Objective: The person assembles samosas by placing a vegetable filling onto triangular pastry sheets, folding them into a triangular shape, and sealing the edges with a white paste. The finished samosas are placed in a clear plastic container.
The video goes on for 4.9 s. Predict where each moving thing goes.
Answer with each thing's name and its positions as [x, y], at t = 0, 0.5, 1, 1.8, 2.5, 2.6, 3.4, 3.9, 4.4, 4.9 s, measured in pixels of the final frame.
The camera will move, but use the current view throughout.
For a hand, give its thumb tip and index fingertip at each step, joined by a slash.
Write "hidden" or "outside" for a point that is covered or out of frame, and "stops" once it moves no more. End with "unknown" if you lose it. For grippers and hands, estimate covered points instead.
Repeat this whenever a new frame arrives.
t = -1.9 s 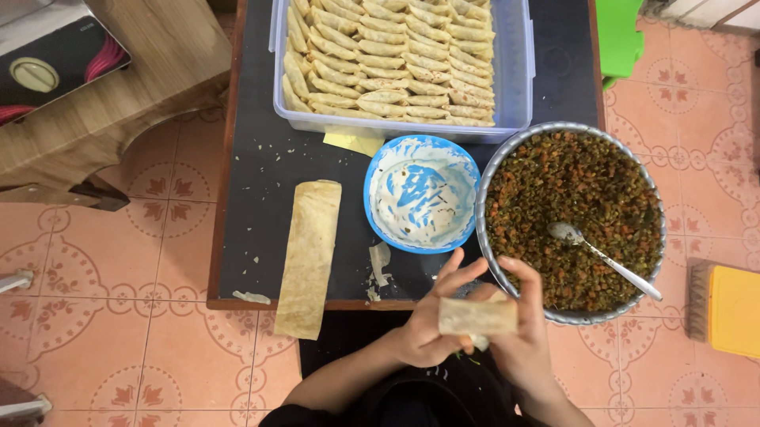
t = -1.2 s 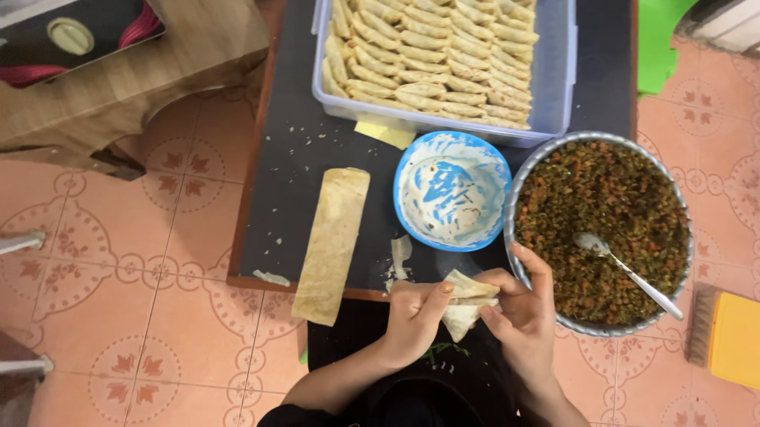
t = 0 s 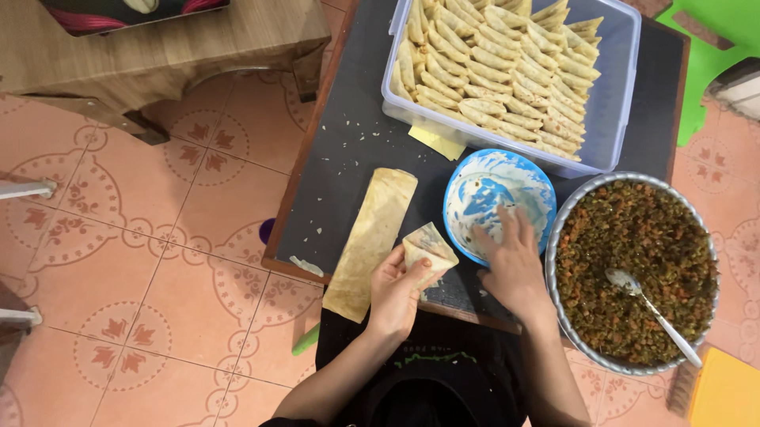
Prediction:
folded samosa pastry: [429, 251] [454, 276] [487, 321] [489, 307] [486, 329] [480, 292] outside hidden hidden hidden
thin samosa pastry sheet: hidden hidden hidden hidden hidden hidden hidden [369, 235] [396, 209] [371, 240]
left hand: [427, 261]/[428, 242] [446, 276]/[456, 260] [479, 328]/[490, 303] [495, 319]/[497, 261] [499, 326]/[492, 244] [460, 306]/[463, 251] [338, 310]/[350, 287] [345, 296]/[346, 284] [357, 304]/[338, 300] [342, 310]/[326, 303]
right hand: [486, 276]/[477, 227] [501, 295]/[497, 279] [523, 312]/[511, 307] [498, 332]/[510, 329] [497, 322]/[500, 277] [512, 275]/[517, 250] outside [373, 302]/[360, 262] [431, 209]/[431, 187] [357, 312]/[348, 281]

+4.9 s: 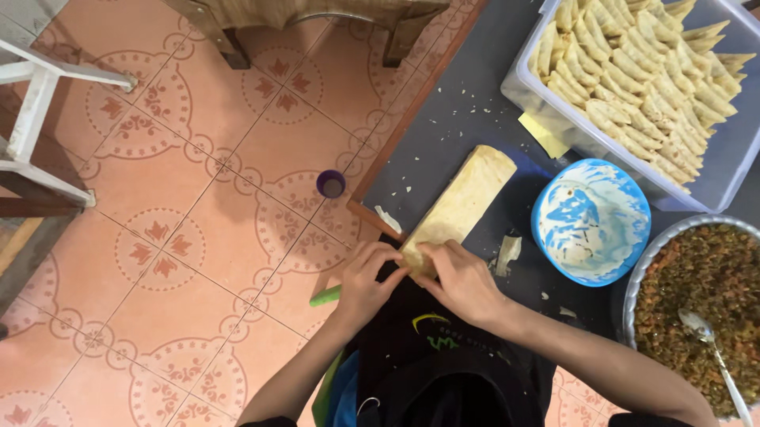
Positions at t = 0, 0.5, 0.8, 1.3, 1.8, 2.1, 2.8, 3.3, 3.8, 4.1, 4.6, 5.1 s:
thin samosa pastry sheet: [457, 211] [564, 123] [614, 129] [563, 337] [615, 373] [645, 374] [641, 374] [682, 364] [641, 401] [625, 344] [608, 293] [624, 306]
metal spoon: [718, 359] [718, 359] [718, 359] [718, 359] [718, 359] [718, 359] [718, 359] [718, 359] [718, 359] [713, 362] [683, 342] [690, 346]
left hand: [405, 270]/[396, 258] [409, 270]/[410, 265] [452, 264]/[431, 243] [609, 330]/[601, 324] [604, 361]/[650, 346] [604, 349]/[623, 333] [650, 356]/[684, 358] [670, 333]/[692, 346] [611, 395]/[647, 385] [601, 347]/[629, 321] [587, 298]/[600, 264] [611, 308]/[618, 282]
right hand: [421, 276]/[425, 243] [616, 106]/[635, 88] [668, 119]/[691, 94] [682, 330]/[743, 277] [672, 365]/[738, 350] [675, 380]/[709, 331] [638, 374]/[688, 354] [673, 406]/[726, 402] [663, 404]/[731, 389] [741, 392]/outside [712, 366]/[717, 357] [713, 361]/[737, 355]

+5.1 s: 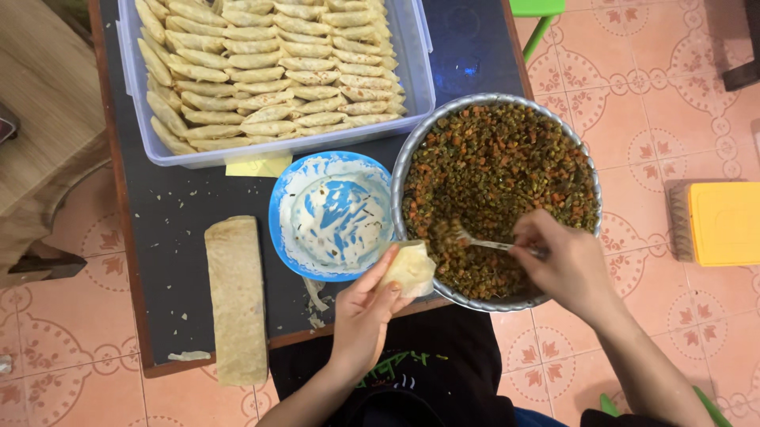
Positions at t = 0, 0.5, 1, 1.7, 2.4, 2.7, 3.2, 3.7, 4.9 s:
thin samosa pastry sheet: [408, 269] [480, 241] [454, 231] [452, 236] [489, 269] [496, 278] [516, 266] [472, 297] [310, 279]
metal spoon: [495, 246] [529, 247] [517, 250] [544, 255] [519, 253] stops
left hand: [394, 284]/[394, 249] [463, 251]/[463, 214] [438, 248]/[431, 213] [443, 256]/[439, 225] [469, 286]/[469, 257] [483, 302]/[487, 269] [488, 287]/[491, 257] [468, 277]/[480, 239] [308, 288]/[325, 301]
right hand: [513, 248]/[522, 230] [558, 260]/[572, 273] [548, 259]/[539, 251] [578, 273]/[594, 253] [525, 322]/[552, 273] [521, 336]/[532, 292] [523, 296]/[579, 241] [530, 307]/[593, 281] [362, 253]/[339, 261]

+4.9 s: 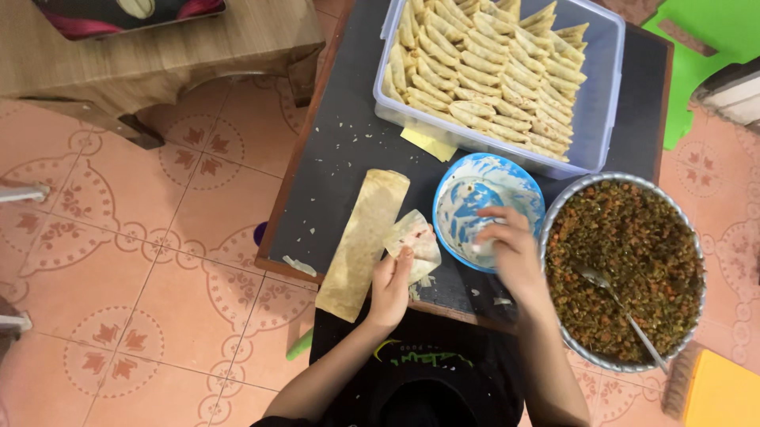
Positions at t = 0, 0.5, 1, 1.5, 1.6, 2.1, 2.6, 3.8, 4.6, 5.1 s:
thin samosa pastry sheet: [412, 244] [453, 281] [472, 290] [449, 274] [439, 256] [436, 252] [467, 291] [460, 295] outside hidden
left hand: [409, 251]/[413, 271] [435, 278]/[459, 270] [456, 289]/[479, 274] [449, 292]/[426, 248] [438, 271]/[433, 242] [438, 263]/[436, 238] [462, 301]/[472, 267] [459, 287]/[453, 238] [320, 299]/[328, 286] [327, 268]/[315, 245]
right hand: [487, 243]/[468, 239] [495, 287]/[521, 255] [490, 311]/[544, 256] [471, 289]/[504, 244] [468, 290]/[489, 233] [482, 276]/[485, 247] [502, 278]/[482, 266] [480, 284]/[489, 246] outside [375, 255]/[360, 232]

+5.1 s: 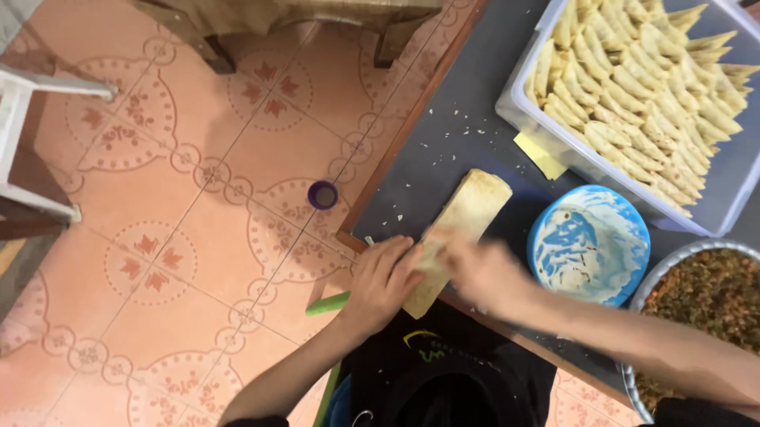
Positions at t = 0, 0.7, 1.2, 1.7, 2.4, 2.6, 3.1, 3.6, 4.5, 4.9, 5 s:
thin samosa pastry sheet: [461, 228] [546, 391] [628, 390] outside outside outside outside [675, 336] [723, 375] [732, 384] [729, 386]
metal spoon: [714, 399] [714, 399] [714, 399] [714, 399] [714, 399] [714, 399] [714, 399] [695, 357] [741, 408] outside [757, 419]
left hand: [416, 275]/[412, 250] [545, 367]/[582, 351] [606, 399]/[636, 376] [677, 425]/[700, 378] [725, 425]/outside [722, 419]/[738, 425] outside/[668, 423] [635, 336]/[671, 308] [700, 376]/[706, 343] [700, 373]/[717, 356] [700, 378]/[715, 354]
right hand: [457, 268]/[447, 241] [638, 373]/[679, 355] [596, 393]/[639, 339] [658, 418]/[709, 399] outside outside outside [742, 407]/[739, 385] outside outside outside

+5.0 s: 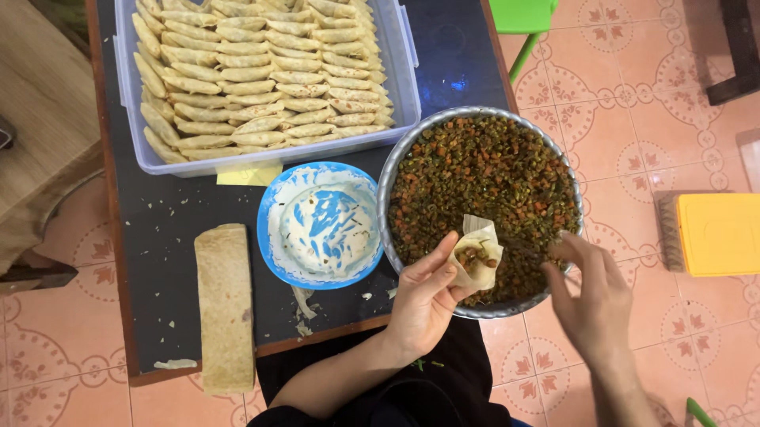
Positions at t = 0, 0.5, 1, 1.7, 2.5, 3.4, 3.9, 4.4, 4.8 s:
thin samosa pastry sheet: [476, 255] [470, 270] [475, 285] [445, 325] [385, 335] [305, 324] [333, 329] [327, 338] [343, 339]
metal spoon: [540, 251] [499, 254] stops
left hand: [449, 268]/[456, 237] [453, 283]/[455, 253] [463, 303]/[470, 262] [450, 287]/[459, 259] [381, 313]/[407, 325] [316, 335]/[332, 313] [319, 345]/[339, 310] [310, 337]/[337, 324] [321, 329]/[351, 337]
right hand: [548, 266]/[564, 237] [530, 322]/[544, 266] [501, 329]/[510, 295] [473, 355]/[543, 343] [400, 357]/[392, 327] [331, 282]/[293, 298] [351, 367]/[351, 300] [350, 350]/[368, 292] [363, 341]/[371, 290]

